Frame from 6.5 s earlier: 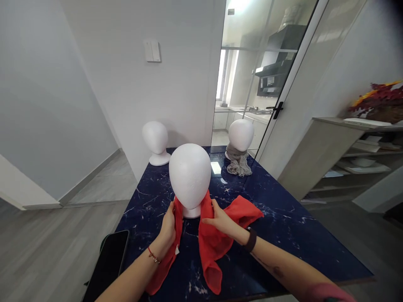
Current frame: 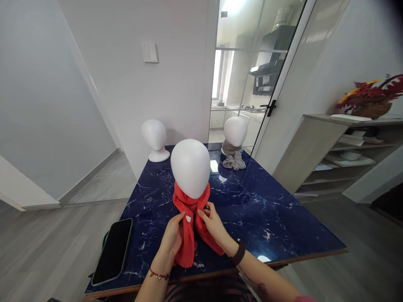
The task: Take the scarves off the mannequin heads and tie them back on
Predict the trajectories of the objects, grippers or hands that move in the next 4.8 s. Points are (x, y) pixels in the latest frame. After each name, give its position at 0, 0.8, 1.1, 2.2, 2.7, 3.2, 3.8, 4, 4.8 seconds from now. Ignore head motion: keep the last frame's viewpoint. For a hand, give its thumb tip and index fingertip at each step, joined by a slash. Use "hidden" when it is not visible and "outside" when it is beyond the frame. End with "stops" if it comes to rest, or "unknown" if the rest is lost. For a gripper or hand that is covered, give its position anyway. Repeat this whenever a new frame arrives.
left hand: (187, 213)/(188, 214) (197, 208)/(197, 212) (197, 214)/(194, 207) (188, 215)/(193, 210) (185, 215)/(190, 210) (193, 213)/(195, 206) (194, 209)/(194, 204) (193, 207)/(193, 205) unknown
right hand: (199, 210)/(200, 205) (192, 225)/(195, 222) (207, 214)/(208, 215) (205, 222)/(198, 225) (192, 213)/(190, 213) (196, 205)/(195, 206) (200, 199)/(196, 199) (200, 199)/(198, 198) (197, 212)/(193, 212)

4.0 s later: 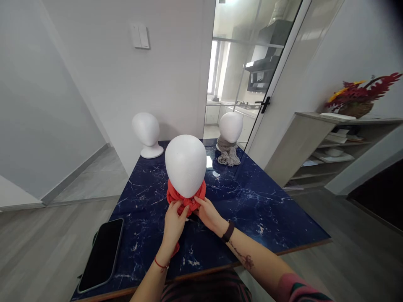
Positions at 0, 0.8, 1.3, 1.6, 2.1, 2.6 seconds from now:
right hand: (195, 197)/(193, 196) (192, 210)/(189, 210) (195, 204)/(197, 204) (204, 197)/(205, 199) (192, 220)/(191, 221) (193, 221)/(191, 220)

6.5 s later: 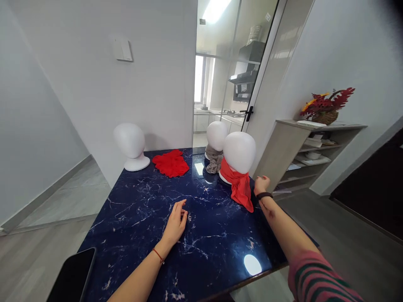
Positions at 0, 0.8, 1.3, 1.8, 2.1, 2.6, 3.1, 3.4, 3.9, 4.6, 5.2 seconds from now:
white foam mannequin head: (130, 143) (130, 143) (130, 143) (130, 144) (144, 152) (186, 175) (175, 182) (170, 183) stops
bright red scarf: (171, 164) (167, 163) (174, 162) (171, 160) (172, 160) (164, 161) (202, 189) (200, 190) (205, 188) (234, 270) (183, 271)
left hand: (185, 211)/(188, 201) (176, 211)/(180, 202) (145, 171)/(134, 166) (143, 158)/(127, 157) unknown
right hand: (256, 173)/(258, 171) (170, 178)/(168, 170) (184, 176)/(185, 173) (182, 178)/(183, 176) (183, 178)/(184, 179) (198, 185)/(198, 187) (198, 192)/(201, 193) (201, 189)/(200, 189) (216, 178)/(211, 184) (245, 252)/(237, 239) (205, 228)/(185, 223)

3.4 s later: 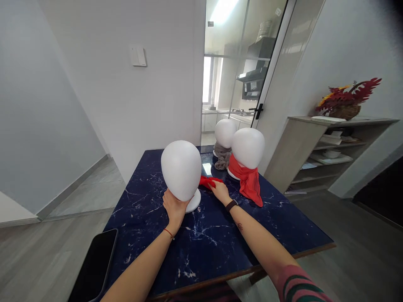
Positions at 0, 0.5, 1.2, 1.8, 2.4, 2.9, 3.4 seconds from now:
bright red scarf: (208, 182) (214, 181) (241, 239) (196, 239) (202, 229) (209, 243) (224, 254)
left hand: (190, 195)/(172, 187) (191, 196)/(171, 187) (246, 276)/(222, 225) (183, 242)/(190, 240) (118, 238)/(126, 241) (220, 266)/(219, 227) (167, 277)/outside
right hand: (209, 183)/(209, 183) (225, 172)/(220, 179) (253, 234)/(245, 225) (214, 216)/(196, 211) (250, 225)/(238, 215) (227, 246)/(215, 245) (271, 223)/(259, 213)

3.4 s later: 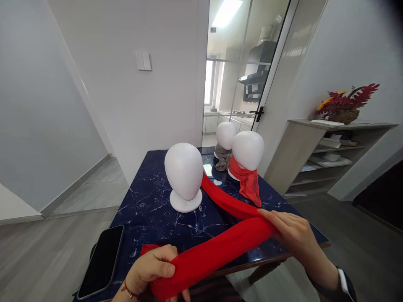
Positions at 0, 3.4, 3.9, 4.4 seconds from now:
bright red scarf: (225, 242) (214, 183) (203, 208) (200, 209)
left hand: (174, 266)/(186, 295) (158, 181)/(161, 176) (179, 204)/(187, 200) unknown

